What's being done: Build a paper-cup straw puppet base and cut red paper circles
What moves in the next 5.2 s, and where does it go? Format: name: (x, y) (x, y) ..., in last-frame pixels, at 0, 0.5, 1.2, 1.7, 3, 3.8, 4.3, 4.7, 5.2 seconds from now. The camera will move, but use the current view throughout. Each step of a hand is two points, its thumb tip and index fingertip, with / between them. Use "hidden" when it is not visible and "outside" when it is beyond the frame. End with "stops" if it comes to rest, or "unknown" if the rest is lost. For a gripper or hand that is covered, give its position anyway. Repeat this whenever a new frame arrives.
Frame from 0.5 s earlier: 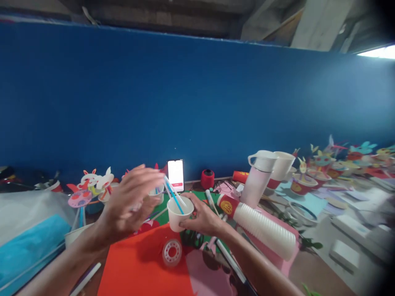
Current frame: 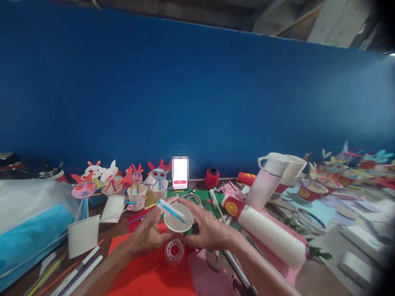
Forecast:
white paper cup with straws: (178, 219) (182, 224) (185, 237) (181, 231) (193, 198) (187, 225) (187, 227) stops
right hand: (185, 239)/(178, 198) (184, 228)/(181, 208) (189, 226)/(193, 233) (187, 232)/(189, 237) (203, 190)/(199, 191) (201, 193)/(196, 192) (191, 216)/(189, 209) (193, 219)/(192, 218) (189, 225)/(183, 222)

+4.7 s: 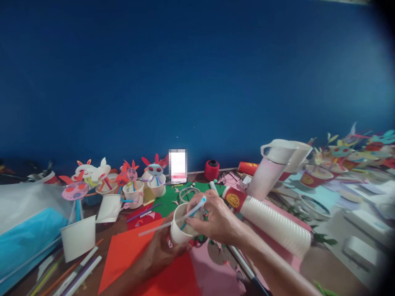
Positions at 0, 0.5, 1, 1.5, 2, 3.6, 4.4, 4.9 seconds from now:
white paper cup with straws: (183, 225) (184, 228) (185, 224) (187, 224) (185, 228) (186, 232) (175, 215) (174, 210)
left hand: (192, 242)/(190, 234) (194, 243)/(193, 228) (189, 240)/(190, 223) (193, 241)/(193, 224) unknown
right hand: (190, 218)/(189, 217) (186, 225)/(180, 222) (193, 202)/(192, 200) (192, 197)/(192, 197) (189, 207)/(194, 214) (188, 229)/(179, 222) (203, 192)/(197, 181) (181, 211)/(184, 188)

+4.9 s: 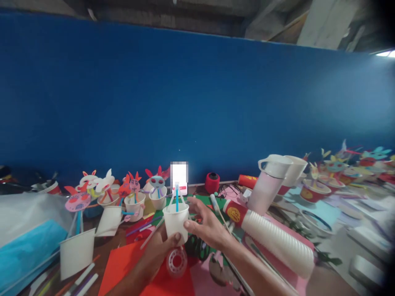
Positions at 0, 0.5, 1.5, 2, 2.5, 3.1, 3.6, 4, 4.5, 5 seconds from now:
white paper cup with straws: (177, 223) (188, 210) (188, 216) (187, 237) (170, 254) (169, 249) (167, 252) (168, 252) (180, 243) (160, 207)
left hand: (181, 229)/(184, 216) (176, 227)/(185, 215) (185, 241)/(177, 217) (156, 211)/(158, 206) (164, 215)/(168, 214) (159, 210)/(165, 207) (158, 211)/(160, 216) (161, 210)/(163, 207) (177, 239)/(182, 217) (149, 203)/(153, 195)
right hand: (184, 224)/(187, 200) (197, 198)/(193, 202) (194, 208)/(193, 198) (193, 237)/(188, 205) (179, 254)/(173, 220) (177, 250)/(174, 217) (176, 253)/(173, 220) (177, 252)/(174, 218) (181, 237)/(181, 208) (200, 202)/(196, 202)

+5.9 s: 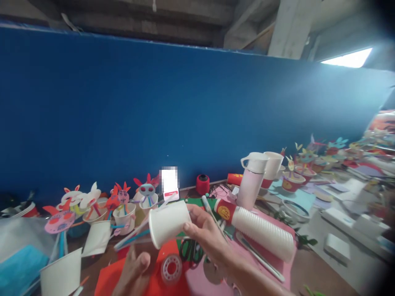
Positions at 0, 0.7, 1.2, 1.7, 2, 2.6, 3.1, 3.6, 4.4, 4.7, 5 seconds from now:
white paper cup with straws: (169, 223) (166, 250) (156, 237) (154, 240) (149, 237) (167, 256) (167, 254) (164, 243) (139, 229) (139, 250) (145, 269)
black-handled scissors: (192, 247) (192, 247) (192, 247) (192, 247) (192, 247) (192, 247) (192, 247) (192, 247) (201, 232) (216, 208) (205, 241)
left hand: (145, 245)/(151, 217) (174, 269)/(179, 227) (162, 256)/(157, 214) (160, 257)/(155, 218) (156, 252)/(146, 215) (173, 275)/(173, 233) (167, 277)/(172, 229) (167, 255)/(165, 224) (146, 237)/(135, 207) (131, 258)/(151, 221) (132, 281)/(166, 239)
right hand: (185, 226)/(177, 211) (179, 258)/(175, 227) (189, 240)/(196, 235) (191, 251)/(199, 238) (201, 228)/(201, 221) (182, 247)/(179, 250) (189, 241)/(182, 244) (197, 225)/(191, 215) (211, 241)/(209, 235) (220, 216)/(211, 206) (202, 273)/(190, 219)

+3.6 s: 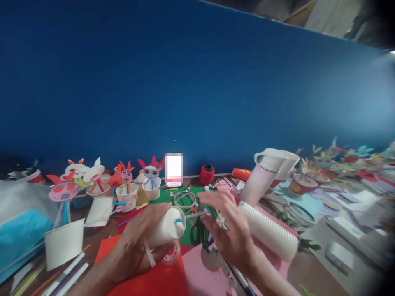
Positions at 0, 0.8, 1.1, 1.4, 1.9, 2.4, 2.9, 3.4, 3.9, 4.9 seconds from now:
white paper cup with straws: (168, 227) (143, 209) (143, 231) (148, 251) (149, 249) (150, 250) (149, 251) (144, 248) (128, 237) (135, 194)
black-handled scissors: (199, 230) (202, 219) (222, 199) (210, 231) (186, 233) (186, 234) (186, 235) (195, 219) (203, 232) (191, 228)
left hand: (170, 238)/(171, 208) (149, 218)/(140, 187) (135, 239)/(156, 204) (135, 263)/(170, 223) (140, 260)/(167, 221) (145, 266)/(169, 229) (146, 269)/(164, 237) (137, 266)/(163, 225) (115, 230)/(152, 214) (125, 189)/(135, 181)
right hand: (206, 215)/(200, 204) (211, 229)/(210, 223) (227, 208)/(217, 197) (207, 262)/(197, 207) (192, 256)/(186, 226) (190, 254)/(184, 228) (188, 254)/(185, 233) (192, 234)/(192, 220) (213, 242)/(208, 231) (215, 231)/(205, 216)

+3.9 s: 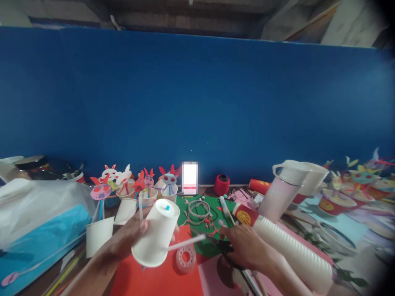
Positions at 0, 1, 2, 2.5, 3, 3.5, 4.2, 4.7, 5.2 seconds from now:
white paper cup with straws: (157, 233) (158, 197) hidden hidden hidden (155, 195) (186, 216) (201, 222) (202, 225)
black-handled scissors: (220, 243) (208, 237) (208, 237) (208, 237) (208, 237) (208, 237) hidden hidden hidden
left hand: (149, 224)/(174, 216) (151, 192)/(158, 186) unknown
right hand: (230, 254)/(225, 242) (231, 243)/(220, 227) (219, 247)/(213, 226) (216, 251)/(217, 240) (220, 245)/(214, 236) (221, 242)/(211, 231) (198, 241)/(195, 208) (205, 230)/(207, 203) (207, 222)/(203, 208)

